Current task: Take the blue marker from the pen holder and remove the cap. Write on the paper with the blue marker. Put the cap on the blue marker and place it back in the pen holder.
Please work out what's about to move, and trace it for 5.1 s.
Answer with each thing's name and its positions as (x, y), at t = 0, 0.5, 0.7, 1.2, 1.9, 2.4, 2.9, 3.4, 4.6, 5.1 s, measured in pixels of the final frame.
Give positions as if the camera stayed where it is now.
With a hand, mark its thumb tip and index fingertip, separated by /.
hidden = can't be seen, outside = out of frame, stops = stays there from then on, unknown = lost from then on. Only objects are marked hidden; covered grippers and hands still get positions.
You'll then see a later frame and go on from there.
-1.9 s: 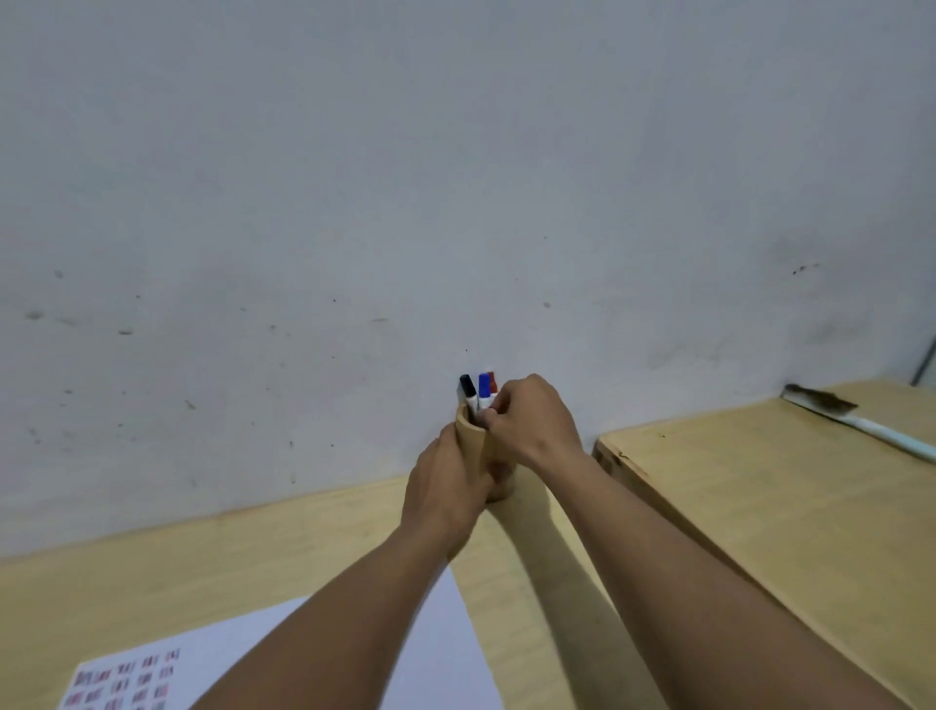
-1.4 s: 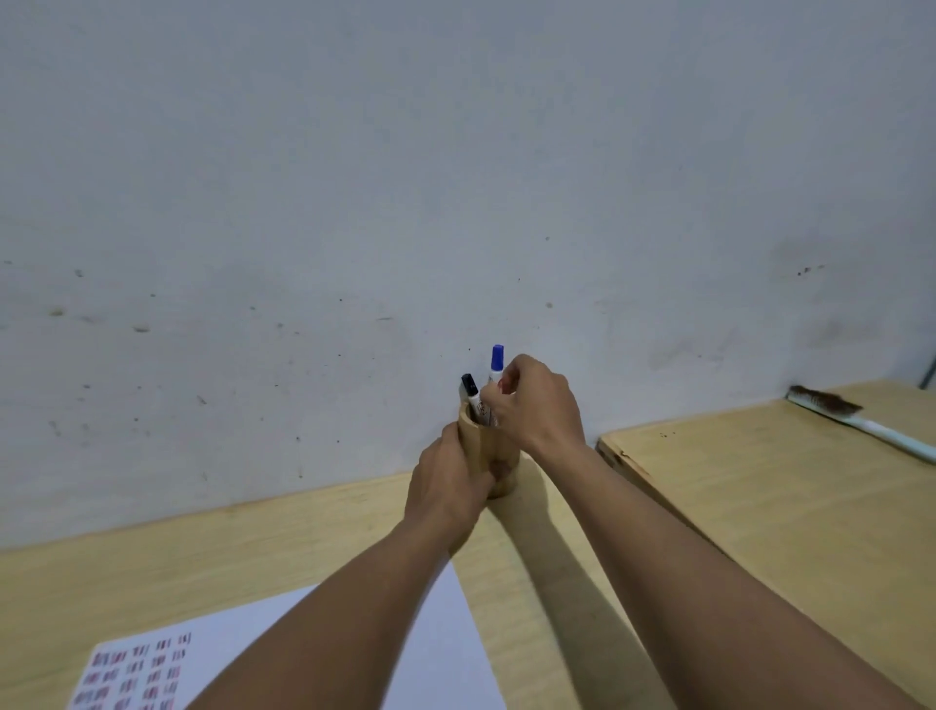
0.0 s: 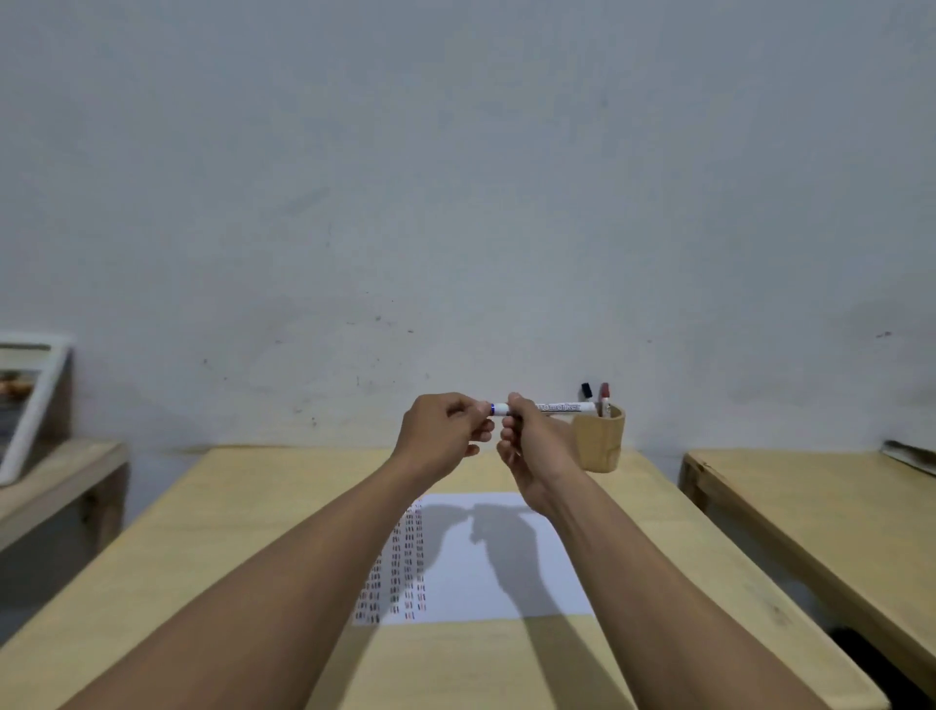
blue marker with white barrel: (541, 408) (486, 457) (473, 472) (467, 503) (465, 556) (470, 553) (483, 514) (483, 484) (506, 454) (590, 440)
blue marker cap: (486, 408) (370, 492) (357, 523) (352, 523) (352, 523) (352, 523) (378, 507) (405, 490) (481, 437) (590, 394)
left hand: (481, 406)/(489, 416) (361, 490)/(372, 485) (339, 524)/(365, 518) (336, 543)/(342, 492) (355, 572)/(351, 541) (353, 572)/(351, 555) (356, 522)/(368, 512) (393, 480)/(402, 485) (473, 420)/(481, 429) (532, 399)/(539, 401)
right hand: (509, 398)/(501, 412) (454, 457)/(444, 473) (441, 476)/(437, 489) (433, 512)/(433, 532) (430, 576)/(436, 592) (438, 572)/(442, 595) (449, 517)/(446, 531) (459, 484)/(449, 490) (503, 468)/(509, 462) (585, 427)/(588, 438)

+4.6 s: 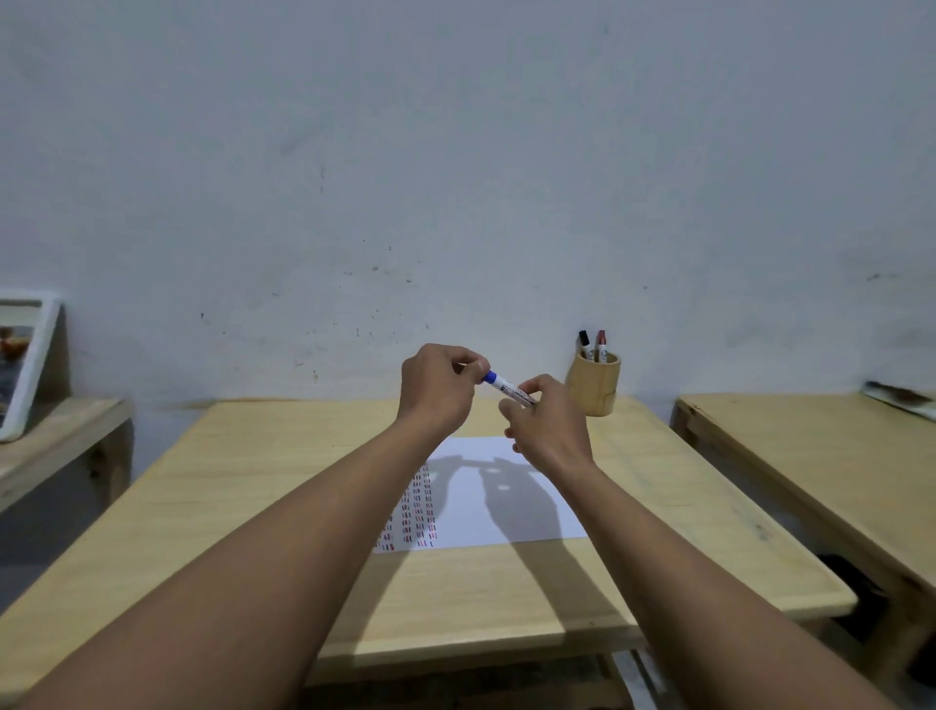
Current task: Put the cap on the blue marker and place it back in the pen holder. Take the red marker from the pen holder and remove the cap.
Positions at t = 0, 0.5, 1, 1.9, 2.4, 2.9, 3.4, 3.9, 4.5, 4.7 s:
blue marker with white barrel: (512, 391) (591, 378) (613, 325) (586, 353) stops
blue marker cap: (487, 375) (592, 333) (633, 293) (583, 338) stops
red marker with white barrel: (601, 353) (601, 353) (601, 353) (602, 353) (620, 323) (584, 322) (567, 337) (523, 363) (483, 413) (480, 418)
red marker cap: (601, 337) (601, 337) (601, 337) (602, 337) (626, 288) (570, 313) (518, 331) (470, 363) (428, 401) (414, 413)
left hand: (479, 357)/(487, 367) (535, 339)/(541, 343) (597, 381)/(563, 354) (604, 390)/(583, 371) (598, 377)/(562, 348) (562, 306)/(560, 298) (509, 328)/(517, 331) (462, 353)/(469, 370) (359, 458)/(373, 451) (359, 448)/(376, 441)
right hand: (509, 404)/(514, 399) (587, 365)/(589, 376) (622, 307)/(623, 310) (601, 348)/(604, 350) (623, 302)/(627, 298) (582, 323)/(577, 319) (540, 328)/(536, 355) (488, 355)/(480, 365) (451, 416)/(449, 429) (448, 426)/(443, 440)

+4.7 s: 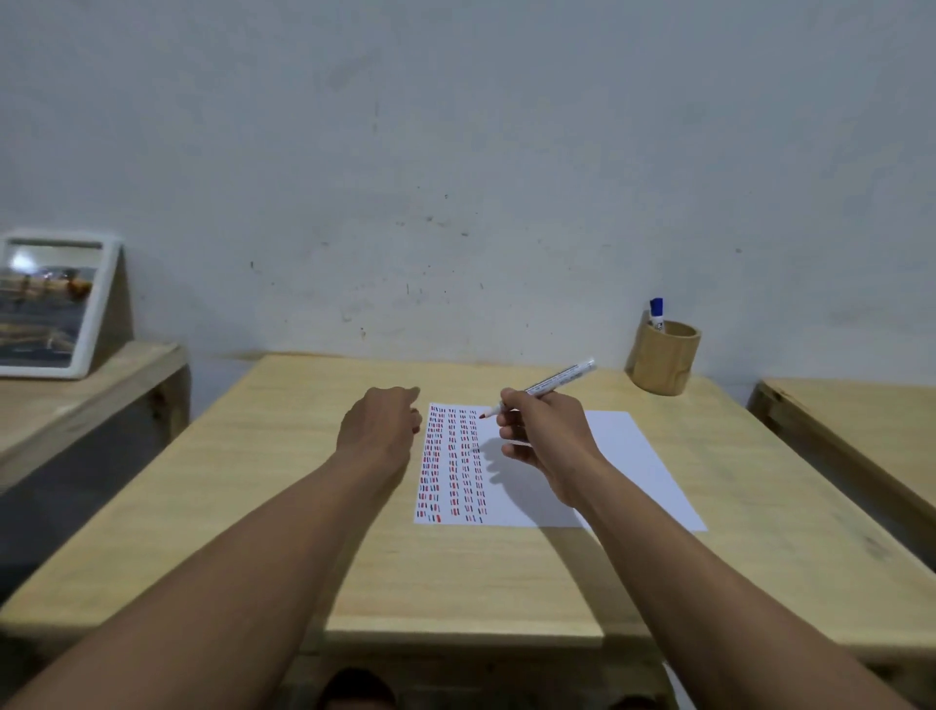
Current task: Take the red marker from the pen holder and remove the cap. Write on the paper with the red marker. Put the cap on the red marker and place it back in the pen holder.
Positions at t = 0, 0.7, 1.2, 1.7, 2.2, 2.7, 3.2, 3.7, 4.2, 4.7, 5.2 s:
red marker with white barrel: (540, 388) (527, 457) (524, 457) (555, 447) (560, 415) (596, 374) (616, 369) (635, 346) (706, 285) (694, 299) (669, 323)
red marker cap: (465, 378) (411, 421) (411, 421) (444, 408) (479, 393) (517, 378) (553, 361) (610, 324) (708, 233) (708, 264) (668, 305)
left hand: (405, 411)/(423, 405) (420, 467)/(415, 438) (420, 470)/(414, 439) (412, 420)/(400, 394) (417, 412)/(429, 410) (510, 368)/(517, 373) (546, 352)/(555, 356) (614, 302)/(610, 306) (655, 321)/(633, 311) (682, 346)/(658, 333) (680, 359)/(659, 340)
right hand: (503, 394)/(497, 409) (492, 482)/(500, 499) (488, 485)/(493, 497) (511, 455)/(514, 473) (525, 417)/(518, 427) (565, 366)/(551, 377) (587, 356)/(585, 367) (628, 356)/(631, 349) (704, 264)/(695, 273) (701, 278)/(699, 283) (694, 317)/(685, 330)

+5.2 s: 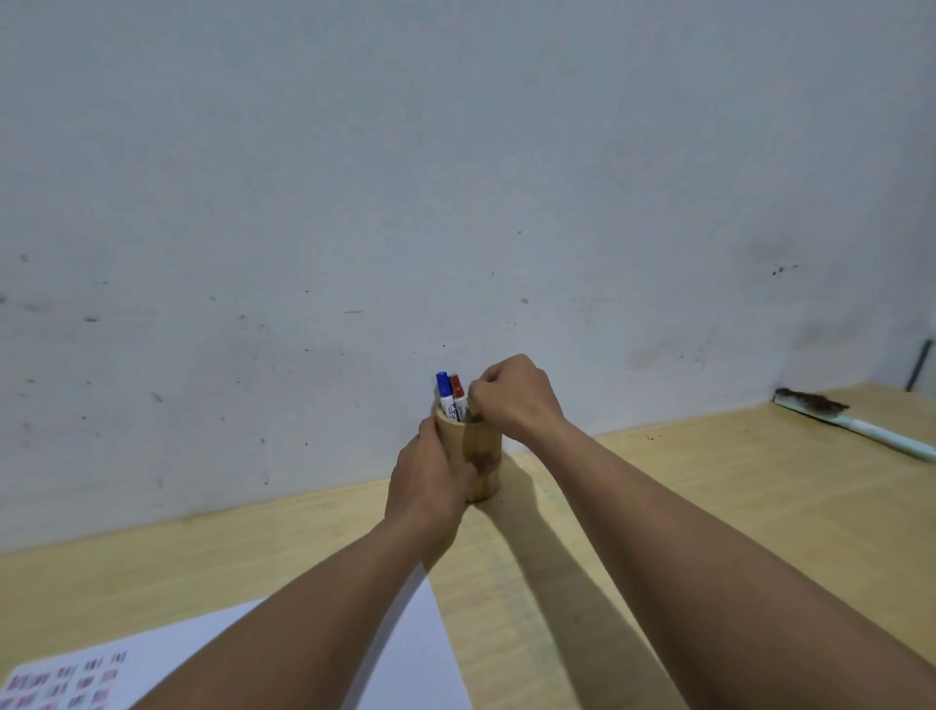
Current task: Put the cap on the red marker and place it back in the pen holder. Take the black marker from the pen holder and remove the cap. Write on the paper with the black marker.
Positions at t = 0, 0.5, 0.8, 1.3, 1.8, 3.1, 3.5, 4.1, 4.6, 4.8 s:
black marker with white barrel: hidden hidden hidden (490, 407) (463, 363) (277, 392) (155, 485) (84, 681) outside outside
black marker cap: hidden hidden (454, 372) (494, 382) (443, 307) (133, 407) outside outside outside outside
left hand: (480, 457)/(455, 429) (483, 455)/(451, 418) (486, 456)/(453, 418) (489, 456)/(452, 421) (391, 398)/(395, 372) (115, 414)/(128, 395) outside outside outside outside
right hand: (489, 395)/(484, 412) (483, 373)/(445, 370) (481, 373)/(448, 366) (472, 400)/(477, 403) (448, 332)/(436, 319) (168, 379)/(147, 407) (43, 477)/(6, 525) outside outside outside

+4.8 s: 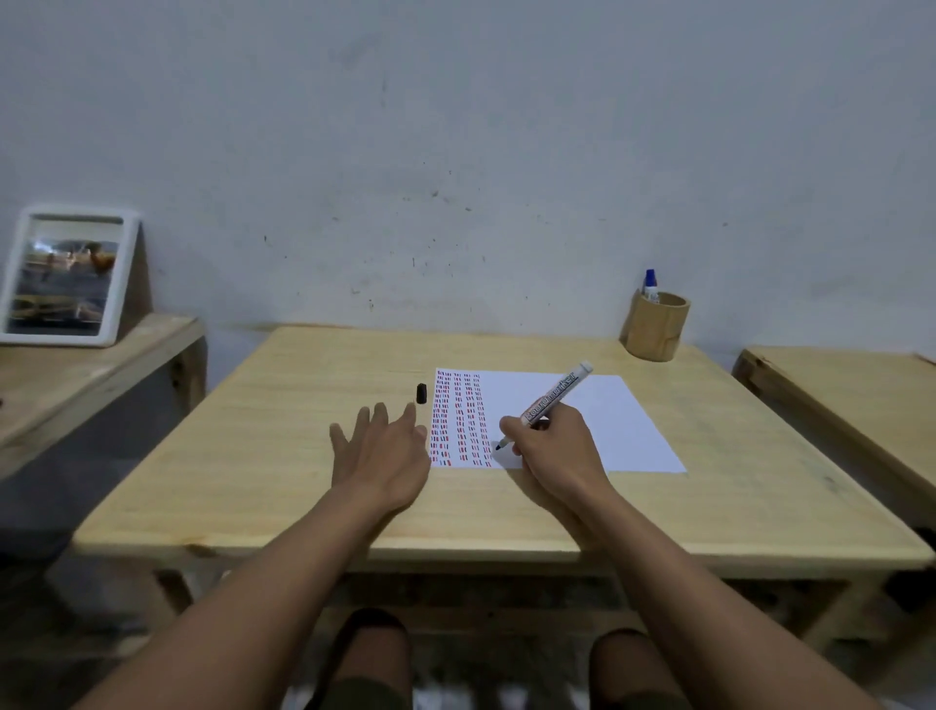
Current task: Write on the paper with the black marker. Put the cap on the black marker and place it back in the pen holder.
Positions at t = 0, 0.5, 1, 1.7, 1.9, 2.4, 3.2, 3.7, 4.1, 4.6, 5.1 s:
black marker with white barrel: (546, 404) (535, 411) (540, 410) (544, 382) (547, 373) (569, 342) (590, 332) (571, 325) (617, 294) (706, 254) (673, 283)
black marker cap: (421, 392) (421, 392) (421, 392) (420, 388) (417, 370) (496, 346) (533, 324) (541, 314) (606, 261) (734, 216) (681, 263)
left hand: (415, 425)/(407, 400) (419, 437)/(411, 406) (417, 437)/(409, 408) (419, 391)/(426, 390) (430, 370)/(435, 369) (486, 337)/(491, 342) (525, 313)/(533, 317) (537, 296)/(541, 308) (574, 250)/(586, 269) (663, 323)/(633, 295) (657, 333)/(649, 312)
right hand: (509, 422)/(515, 435) (502, 433)/(511, 448) (506, 432)/(518, 448) (521, 388)/(511, 398) (523, 374)/(515, 380) (549, 335)/(533, 342) (563, 323)/(552, 329) (576, 331)/(571, 323) (616, 302)/(618, 319) (714, 246)/(715, 238) (676, 285)/(673, 289)

